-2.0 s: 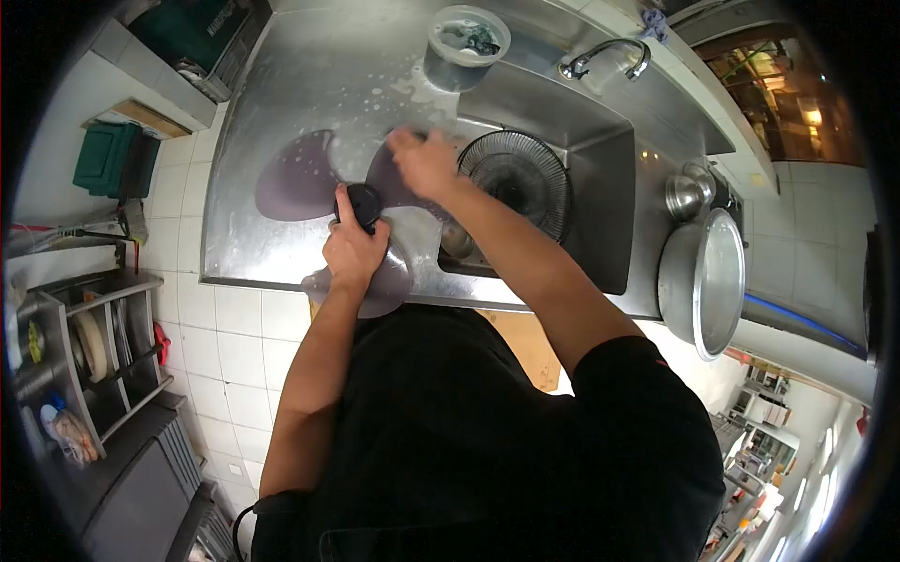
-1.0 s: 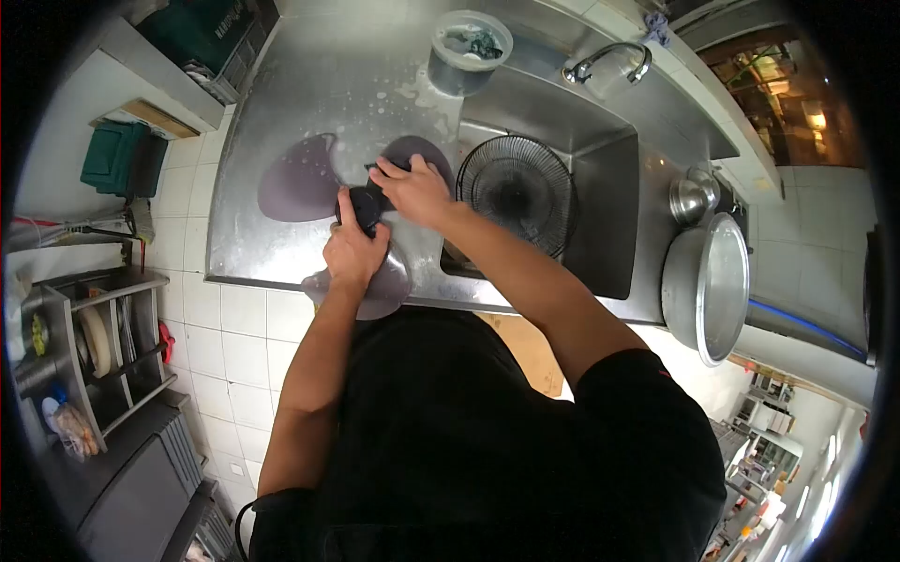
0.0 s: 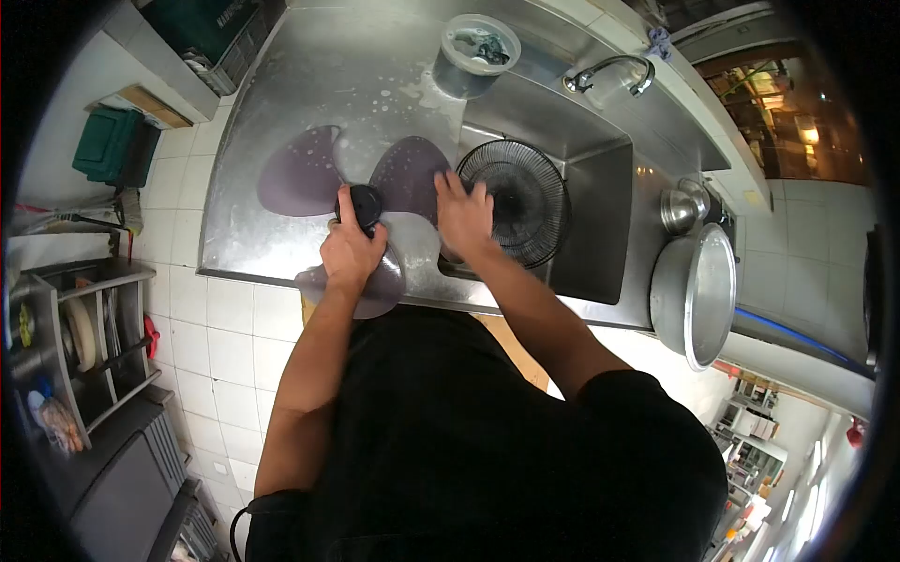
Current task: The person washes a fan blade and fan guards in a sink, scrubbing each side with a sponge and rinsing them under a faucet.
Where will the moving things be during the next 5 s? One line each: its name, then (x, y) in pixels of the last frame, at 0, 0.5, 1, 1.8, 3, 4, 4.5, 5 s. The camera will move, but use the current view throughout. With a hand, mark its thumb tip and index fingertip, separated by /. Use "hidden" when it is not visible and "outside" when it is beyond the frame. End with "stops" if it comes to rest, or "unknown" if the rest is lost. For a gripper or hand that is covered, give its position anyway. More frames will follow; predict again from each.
purple three-blade fan propeller: (360, 207) (359, 207) (359, 206) (357, 203) (372, 177) (379, 189) (393, 189) (393, 186)
dark green scouring sponge: (465, 183) (452, 163) (468, 147) (496, 120) hidden (465, 191) (425, 201) (422, 201)
left hand: (378, 224)/(342, 181) (376, 224)/(339, 183) (377, 224)/(339, 183) (379, 206)/(321, 187) (328, 236)/(329, 237) (322, 235)/(296, 237) (395, 214)/(388, 155) (395, 209)/(379, 156)
right hand: (443, 199)/(439, 173) (436, 176)/(433, 155) (407, 194)/(400, 175) (494, 126)/(501, 110) (361, 214)/(355, 189) (468, 196)/(467, 170) (434, 200)/(437, 181) (417, 194)/(421, 176)

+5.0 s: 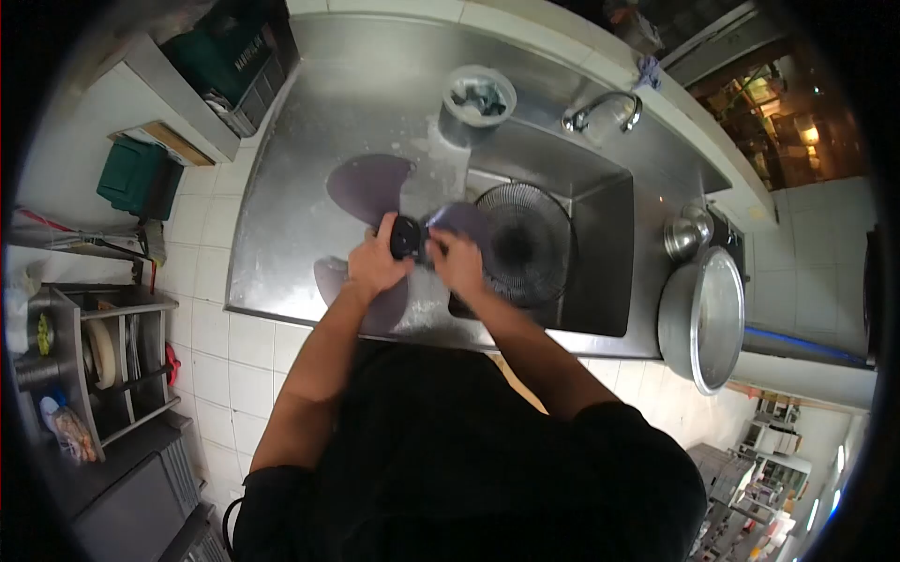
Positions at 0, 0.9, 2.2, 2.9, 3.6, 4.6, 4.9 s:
purple three-blade fan propeller: (405, 236) (400, 238) (393, 243) (388, 240) (389, 250) (392, 270) (382, 267)
dark green scouring sponge: (432, 249) (476, 203) (512, 253) (495, 268) (513, 127) (379, 232) (393, 230)
left hand: (408, 257)/(391, 208) (410, 263)/(390, 216) (407, 261)/(377, 220) (404, 259)/(370, 219) (400, 269)/(375, 224) (394, 290)/(387, 241) (380, 286)/(364, 242)
right hand: (427, 242)/(431, 226) (471, 202)/(474, 193) (505, 247)/(519, 234) (489, 269)/(498, 253) (508, 132)/(526, 112) (394, 236)/(370, 221) (414, 223)/(387, 211)

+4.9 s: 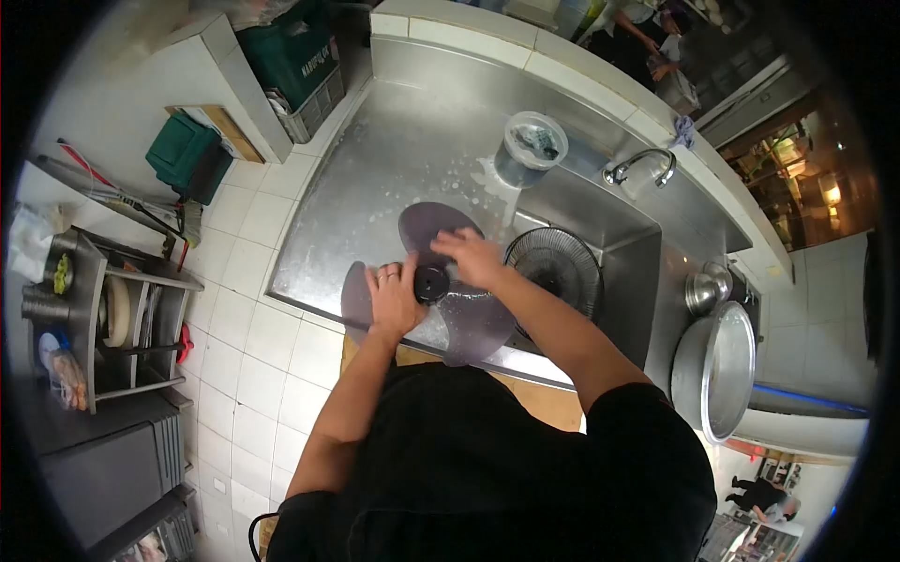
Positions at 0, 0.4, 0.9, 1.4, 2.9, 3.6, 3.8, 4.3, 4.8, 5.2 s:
purple three-blade fan propeller: (429, 282) (420, 283) (420, 283) (422, 280) (428, 257) (427, 258) (424, 258) stops
dark green scouring sponge: (443, 250) (448, 217) (426, 215) hidden hidden (445, 190) (456, 187) (458, 190) stops
left hand: (423, 300)/(416, 256) (400, 297)/(399, 271) (402, 294)/(400, 269) (406, 289)/(402, 265) (431, 247)/(428, 251) (430, 246)/(425, 251) (416, 238)/(414, 245) (410, 239)/(411, 249) (413, 235)/(411, 245) (410, 237)/(405, 250)
right hand: (463, 247)/(440, 232) (453, 238)/(426, 225) (440, 238)/(412, 224) (476, 252)/(451, 239) (462, 259)/(462, 234) (446, 209)/(439, 191) (451, 212)/(440, 195) (460, 254)/(455, 233) (450, 267)/(450, 246) (464, 203)/(455, 186)

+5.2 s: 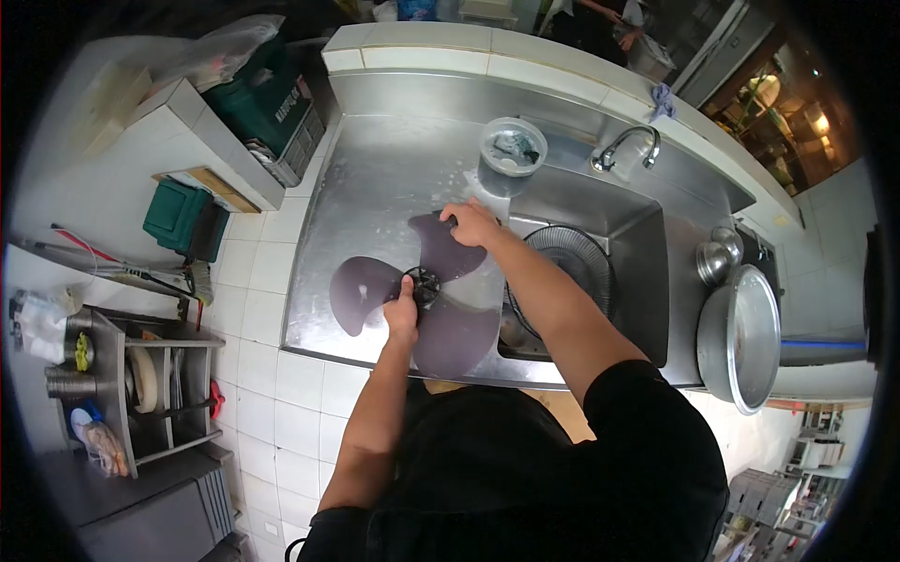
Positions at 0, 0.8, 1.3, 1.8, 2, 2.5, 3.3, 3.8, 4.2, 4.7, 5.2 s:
dark green scouring sponge: (450, 218) (452, 212) (460, 227) (469, 243) (431, 255) (461, 268) (454, 343) (482, 328) (497, 299) (472, 317) (422, 308)
left hand: (408, 270)/(407, 282) (412, 272)/(411, 277) (410, 270)/(409, 272) (410, 271)/(407, 274) (413, 272)/(413, 278) (411, 270)/(407, 275) (413, 270)/(413, 292) (408, 268)/(415, 300) (404, 269)/(417, 295) (397, 266)/(410, 293) (402, 268)/(407, 279)
right hand: (454, 226)/(443, 210) (441, 233)/(421, 224) (466, 269)/(454, 244) (468, 263)/(448, 242) (451, 272)/(423, 262) (466, 286)/(443, 271) (462, 357)/(441, 340) (491, 341)/(478, 320) (500, 321)/(492, 295) (462, 342)/(447, 321) (471, 315)/(457, 296)

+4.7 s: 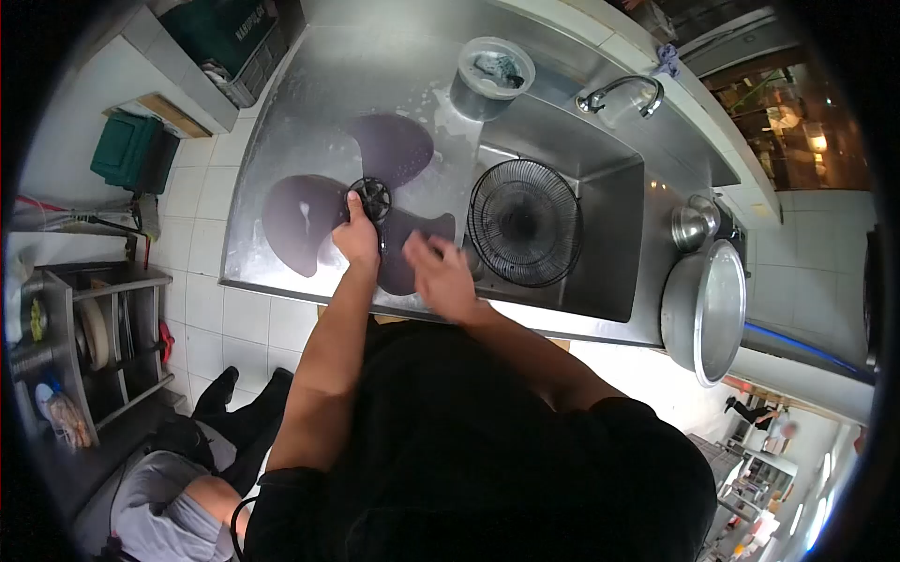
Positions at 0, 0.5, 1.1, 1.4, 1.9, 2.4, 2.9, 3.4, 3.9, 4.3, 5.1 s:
purple three-blade fan propeller: (367, 201) (371, 203) (389, 231) (399, 232) (400, 225) (409, 223) (413, 229) (410, 223) (409, 224) (399, 219) (397, 216)
dark green scouring sponge: (430, 247) (375, 234) (308, 220) (310, 235) (331, 198) (371, 201) (414, 206) (442, 204) (433, 173) (465, 160) (487, 195)
left hand: (350, 186)/(363, 217) (356, 189)/(360, 202) (379, 204)/(379, 196) (397, 207)/(385, 195) (393, 198)/(392, 206) (406, 211)/(390, 220) (410, 215)/(386, 229) (402, 203)/(383, 226) (400, 200)/(378, 223) (391, 201)/(372, 226) (386, 197)/(369, 224)
right hand: (418, 274)/(403, 250) (429, 245)/(416, 222) (325, 214)/(308, 209) (328, 230)/(314, 236) (350, 193)/(333, 183) (398, 200)/(384, 198) (418, 198)/(407, 191) (447, 225)/(433, 198) (439, 188)/(421, 167) (456, 176)/(445, 153) (468, 208)/(466, 181)

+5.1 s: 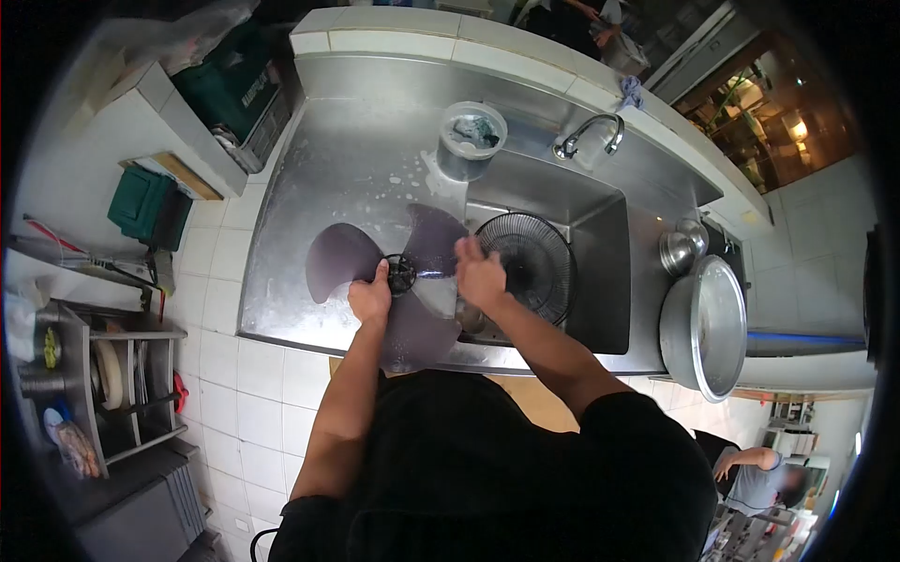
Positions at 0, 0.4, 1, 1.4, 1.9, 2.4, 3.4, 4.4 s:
purple three-blade fan propeller: (395, 274) (395, 272) (400, 266) (398, 263) (400, 261) (381, 225) (395, 279) (372, 263)
dark green scouring sponge: (475, 249) (478, 238) (411, 204) (417, 198) (457, 199) (506, 213) (385, 164) (437, 233)
left hand: (384, 257)/(371, 282) (400, 288)/(361, 283) (433, 270)/(413, 231) (432, 270)/(412, 231) (428, 276)/(412, 226) (394, 195)/(384, 155) (391, 259)/(398, 225) (354, 246)/(358, 249)
right hand: (459, 263)/(455, 238) (470, 249)/(469, 223) (419, 220)/(402, 207) (422, 218)/(404, 214) (457, 212)/(444, 200) (516, 218)/(513, 205) (394, 186)/(386, 155) (428, 246)/(422, 222)

